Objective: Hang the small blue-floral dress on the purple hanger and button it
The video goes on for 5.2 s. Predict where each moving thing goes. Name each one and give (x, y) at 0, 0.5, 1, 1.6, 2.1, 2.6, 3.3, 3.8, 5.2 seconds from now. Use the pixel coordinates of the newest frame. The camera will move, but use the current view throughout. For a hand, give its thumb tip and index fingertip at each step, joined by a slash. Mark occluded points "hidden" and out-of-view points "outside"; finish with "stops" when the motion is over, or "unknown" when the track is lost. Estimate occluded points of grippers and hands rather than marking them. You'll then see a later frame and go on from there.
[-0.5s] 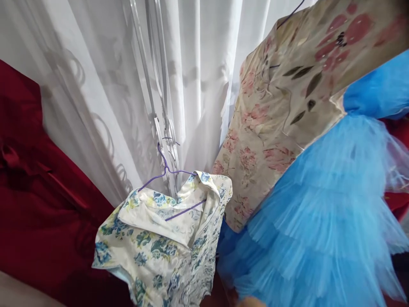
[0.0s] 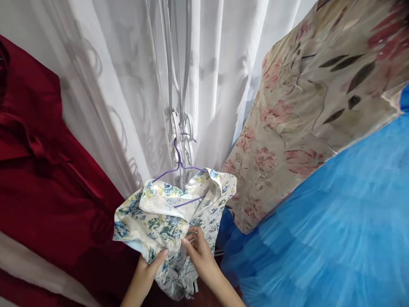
small blue-floral dress: (174, 227) (172, 229) (186, 226) (184, 219) (177, 222) (186, 230) (235, 292) (236, 249) (167, 224)
purple wire hanger: (181, 183) (181, 183) (181, 183) (181, 183) (181, 183) (181, 183) (181, 183) (181, 183) (165, 173)
left hand: (162, 249)/(158, 233) (159, 259)/(151, 249) (196, 257)/(197, 255) (187, 251)/(188, 249) (171, 184)/(172, 186) (129, 213)/(131, 223) (242, 288)/(243, 283) (202, 267)/(201, 249) (112, 163)/(114, 150)
right hand: (183, 239)/(186, 234) (190, 238)/(193, 246) (197, 257)/(199, 266) (188, 187)/(186, 193) (184, 199)/(188, 207) (183, 238)/(186, 242) (248, 268)/(250, 271) (253, 175)/(246, 168) (197, 189)/(189, 195)

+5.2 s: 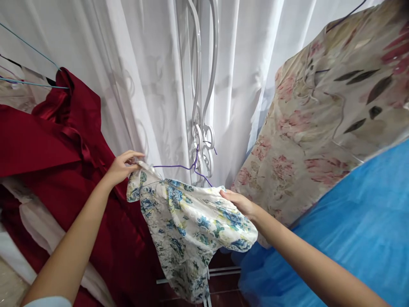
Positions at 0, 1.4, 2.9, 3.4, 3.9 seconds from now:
small blue-floral dress: (187, 229) (228, 232) (215, 237) (215, 233) (215, 229)
purple wire hanger: (190, 177) (201, 180) (201, 187) (203, 186) (205, 185)
left hand: (142, 168)/(143, 157) (172, 178)/(172, 176) (174, 213)/(180, 211) unknown
right hand: (219, 193)/(210, 199) (233, 187)/(234, 197) unknown

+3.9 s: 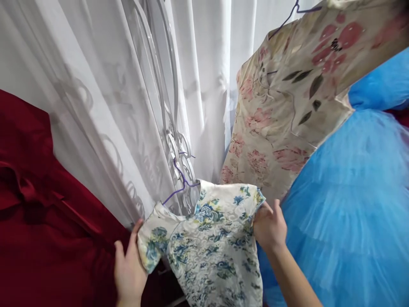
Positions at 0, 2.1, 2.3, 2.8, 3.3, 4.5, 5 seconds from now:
small blue-floral dress: (208, 243) (190, 251) (185, 247) (187, 238) (208, 247) (208, 235) (232, 294)

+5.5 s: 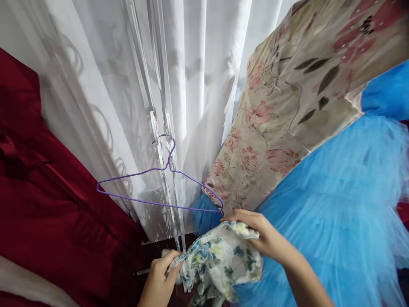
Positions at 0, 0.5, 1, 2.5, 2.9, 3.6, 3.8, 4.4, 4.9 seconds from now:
small blue-floral dress: (217, 263) (174, 239) (152, 226) hidden (163, 246) (168, 232) (170, 239) (162, 244) (155, 241)
purple wire hanger: (166, 184) (166, 184) (161, 177) hidden (157, 190) stops
left hand: (185, 261)/(186, 266) (134, 238)/(133, 242) (108, 170)/(107, 157) unknown
right hand: (235, 229)/(225, 225) (190, 178)/(192, 178) (191, 181)/(184, 173) (255, 295)/outside (181, 265)/(180, 271) (177, 271)/(178, 277) (179, 221)/(178, 226) (166, 206)/(171, 211) (164, 201)/(172, 208)

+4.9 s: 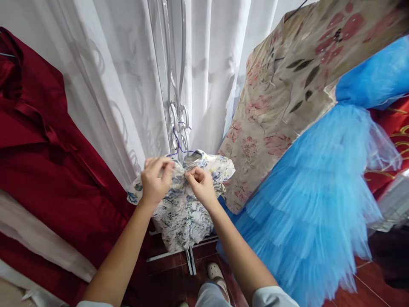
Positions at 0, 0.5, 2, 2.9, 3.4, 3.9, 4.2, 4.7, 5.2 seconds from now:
small blue-floral dress: (182, 200) (194, 203) (181, 186) (181, 228) (163, 219) (182, 206) (182, 206) (170, 209) (185, 205)
purple wire hanger: (181, 158) (181, 158) (179, 154) (142, 186) (188, 185) (184, 164) stops
left hand: (170, 162)/(171, 164) (161, 192)/(169, 195) (121, 165)/(127, 164) (142, 172)/(143, 175) (217, 165)/(219, 162) (137, 210)/(150, 196) (166, 224)/(164, 217) (154, 230)/(143, 223) (188, 224)/(190, 229)
right hand: (186, 173)/(191, 180) (189, 203)/(191, 203) (201, 154)/(194, 153) (199, 181)/(193, 194) (227, 191)/(222, 199) (229, 167)/(224, 174) (232, 182)/(237, 176) (186, 209)/(188, 219) (189, 202)/(191, 212)

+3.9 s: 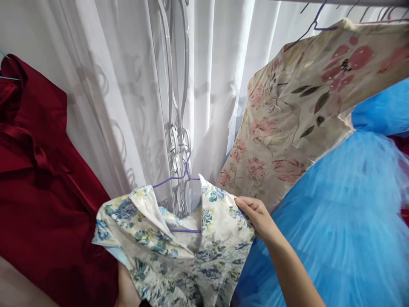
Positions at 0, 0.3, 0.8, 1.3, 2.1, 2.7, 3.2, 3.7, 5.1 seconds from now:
small blue-floral dress: (182, 252) (182, 244) (167, 249) (185, 245) (187, 245) (201, 234) (209, 281) (251, 284) (192, 234)
purple wire hanger: (185, 198) (186, 194) (186, 194) (186, 194) (186, 194) (186, 194) (186, 194) (186, 194) (186, 188)
left hand: (126, 256)/(145, 232) (162, 271)/(160, 257) (146, 281)/(134, 267) (189, 270)/(192, 278) (189, 198)/(189, 200) unknown
right hand: (237, 201)/(232, 208) (242, 219)/(247, 211) (187, 252)/(189, 265) (191, 245)/(193, 258) (194, 199)/(197, 205) (190, 230)/(195, 235) (201, 262)/(198, 251) (249, 239)/(250, 245) (224, 195)/(216, 195)

